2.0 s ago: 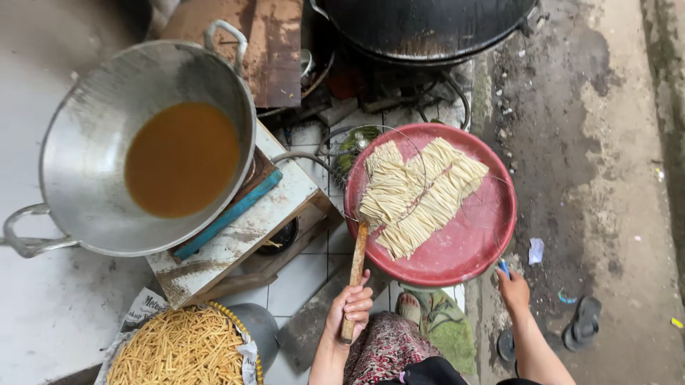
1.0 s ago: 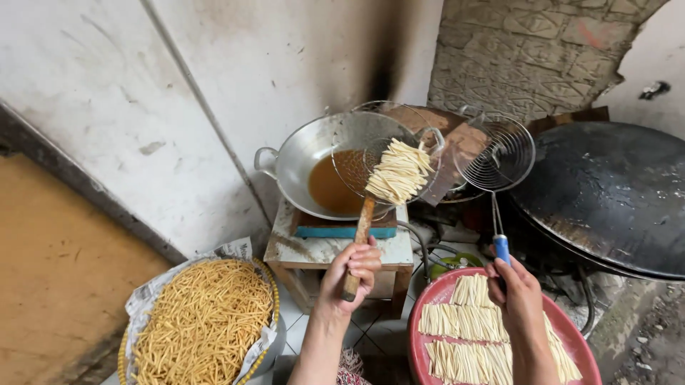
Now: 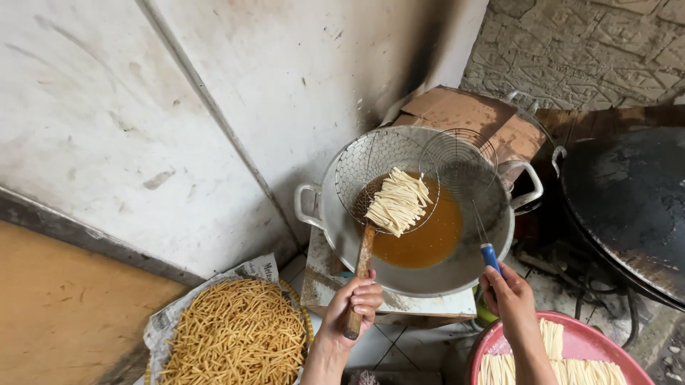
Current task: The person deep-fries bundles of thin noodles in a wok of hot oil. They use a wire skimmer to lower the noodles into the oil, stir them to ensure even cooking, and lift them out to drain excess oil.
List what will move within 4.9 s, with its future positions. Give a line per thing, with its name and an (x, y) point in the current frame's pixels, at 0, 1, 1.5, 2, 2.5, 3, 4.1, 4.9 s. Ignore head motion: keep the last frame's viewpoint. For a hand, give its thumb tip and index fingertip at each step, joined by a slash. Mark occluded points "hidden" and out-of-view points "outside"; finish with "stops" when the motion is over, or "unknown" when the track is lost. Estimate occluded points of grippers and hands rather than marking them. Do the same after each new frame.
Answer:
large wire skimmer with wooden handle: (370, 225) (354, 226) (355, 232) (356, 232) (361, 232) (366, 234) (358, 227) (360, 236)
small wire skimmer with blue handle: (475, 209) (465, 217) (461, 224) (459, 225) (461, 228) (462, 228) (447, 222) (451, 229)
bunch of pale noodle strips: (398, 201) (381, 206) (379, 213) (379, 217) (384, 217) (383, 229) (378, 224) (385, 223)
left hand: (367, 280)/(371, 275) (350, 269)/(355, 261) (352, 268)/(355, 262) (356, 267)/(358, 261) (362, 261)/(360, 259) (366, 262)/(368, 259) (350, 249)/(349, 261) (355, 276)/(346, 284)
right hand: (489, 269)/(481, 266) (477, 263)/(475, 257) (473, 266)/(473, 259) (470, 270)/(469, 264) (470, 271)/(472, 265) (465, 271)/(469, 266) (454, 263)/(462, 254) (459, 269)/(468, 260)

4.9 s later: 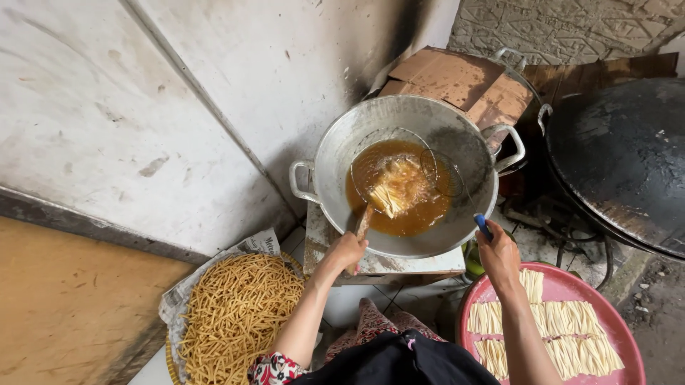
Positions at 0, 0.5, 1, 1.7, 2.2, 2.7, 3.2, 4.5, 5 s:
large wire skimmer with wooden handle: (370, 205) (372, 208) (372, 210) (375, 204) (375, 208) (375, 210) (373, 207) (374, 213) (359, 196)
bunch of pale noodle strips: (396, 190) (399, 186) (404, 189) (405, 188) (405, 189) (408, 195) (409, 196) (407, 198) (402, 194)
left hand: (369, 246)/(359, 254) (365, 241)/(358, 247) (365, 245)/(357, 248) (368, 237)/(362, 242) (363, 245)/(357, 249) (364, 241)/(358, 245) (365, 238)/(359, 242) (354, 232)/(349, 234) (350, 225)/(344, 232)

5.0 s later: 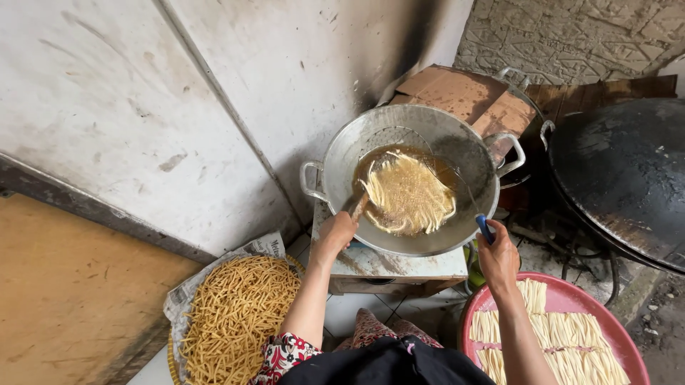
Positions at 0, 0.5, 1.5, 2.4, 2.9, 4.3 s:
large wire skimmer with wooden handle: (366, 196) (372, 203) (372, 200) (373, 199) (361, 186) (364, 169)
small wire skimmer with blue handle: (470, 194) (464, 192) (473, 194) (473, 194) (470, 195) (502, 188)
left hand: (357, 224)/(350, 230) (354, 229)/(347, 234) (358, 223)/(352, 231) (359, 222)/(344, 218) (353, 221)/(346, 227) (346, 229)/(338, 214)
right hand: (478, 235)/(487, 223) (474, 236)/(482, 222) (483, 236)/(491, 223) (481, 237)/(491, 224) (479, 237)/(487, 224) (497, 237)/(512, 222)

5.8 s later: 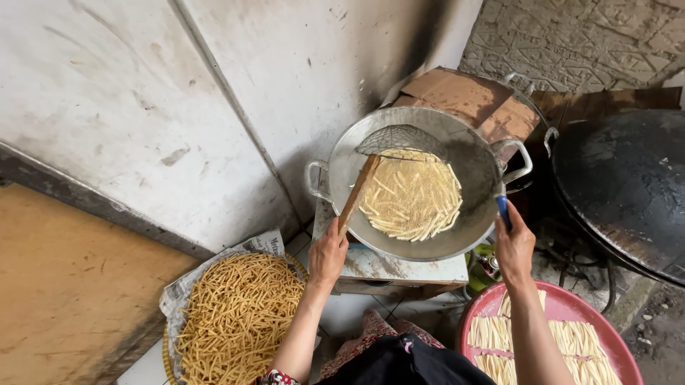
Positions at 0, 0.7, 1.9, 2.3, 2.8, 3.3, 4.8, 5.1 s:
large wire skimmer with wooden handle: (374, 159) (344, 151) (328, 156) (331, 158) (328, 161) (326, 161) (331, 168) (326, 171)
small wire skimmer with blue handle: (496, 179) (440, 190) (466, 172) (444, 180) (449, 231) (463, 213) (428, 204) (432, 201)
left hand: (343, 238)/(338, 219) (352, 231)/(354, 240) (344, 225)/(348, 235) (345, 228)/(347, 234) (343, 228)/(346, 232) (344, 228)/(344, 233) (348, 235)/(349, 241) (344, 237)/(345, 241)
right hand: (493, 220)/(503, 202) (450, 226)/(451, 213) (474, 199)/(477, 181) (457, 205)/(457, 188) (494, 259)/(483, 243) (500, 243)/(492, 222) (454, 246)/(447, 225) (456, 230)/(449, 214)

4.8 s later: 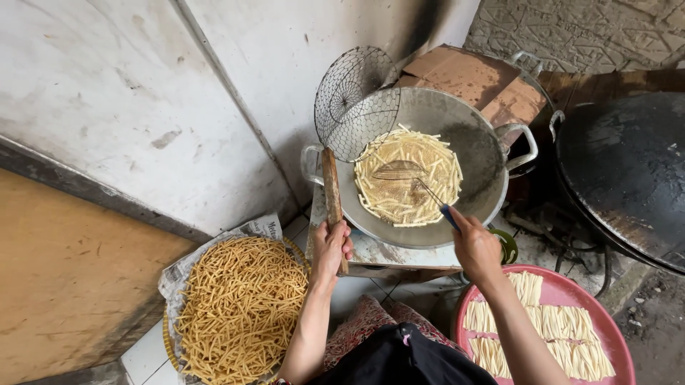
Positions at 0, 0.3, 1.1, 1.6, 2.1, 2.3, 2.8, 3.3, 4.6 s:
large wire skimmer with wooden handle: (327, 152) (322, 155) (319, 152) (319, 155) (318, 156) (313, 159) (316, 159) (325, 156) (351, 149)
small wire skimmer with blue handle: (428, 189) (432, 186) (427, 160) (438, 174) (432, 191) (444, 176) (450, 180) (457, 188) (444, 192)
left hand: (345, 221)/(345, 227) (340, 224)/(342, 228) (339, 223)/(341, 226) (339, 223)/(341, 231) (339, 227)/(339, 230) (334, 229)/(336, 232) (337, 228)/(338, 229) (345, 225)/(347, 228) (364, 226)/(364, 230)
right hand: (453, 233)/(447, 211) (456, 217)/(449, 200) (439, 183)/(437, 164) (461, 204)/(454, 188) (453, 220)/(449, 203) (461, 218)/(461, 197) (469, 225)/(471, 205) (476, 236)/(476, 214) (476, 237)/(473, 217)

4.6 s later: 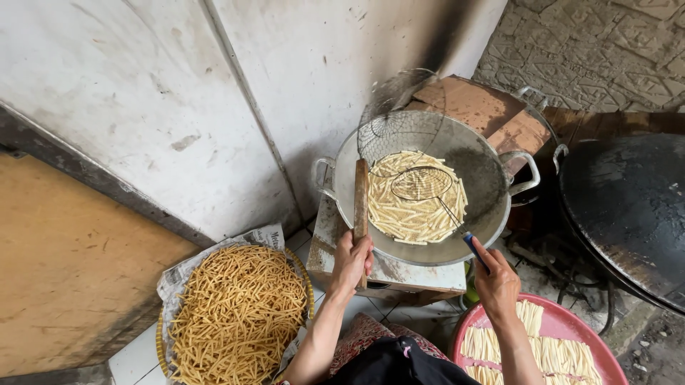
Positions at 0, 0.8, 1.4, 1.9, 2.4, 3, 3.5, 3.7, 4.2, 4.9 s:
large wire skimmer with wooden handle: (362, 163) (359, 159) (346, 158) (355, 164) (364, 166) (340, 165) (331, 168) (330, 167) (334, 164) (321, 166)
small wire skimmer with blue handle: (448, 212) (447, 213) (466, 213) (459, 196) (453, 200) (496, 191) (459, 173) (441, 182) (494, 184) (431, 201)
bunch of pale noodle strips: (415, 198) (415, 198) (415, 198) (415, 198) (415, 198) (415, 198) (409, 197) (406, 199) (409, 198) (400, 197)
left hand: (369, 238)/(369, 242) (364, 240)/(364, 243) (359, 235)/(358, 240) (375, 235)/(376, 233) (380, 235)/(380, 234) (355, 238)/(356, 239) (350, 238)/(351, 244) (350, 239)/(350, 244) (353, 235)/(353, 242) (342, 235)/(342, 240)
right hand: (478, 258)/(476, 238) (474, 260)/(474, 241) (480, 266)/(486, 245) (475, 252)/(481, 232) (471, 250)/(476, 232) (501, 227)/(508, 214) (466, 203)/(472, 187) (450, 205)/(450, 189) (503, 215)/(510, 204) (436, 230)/(438, 219)

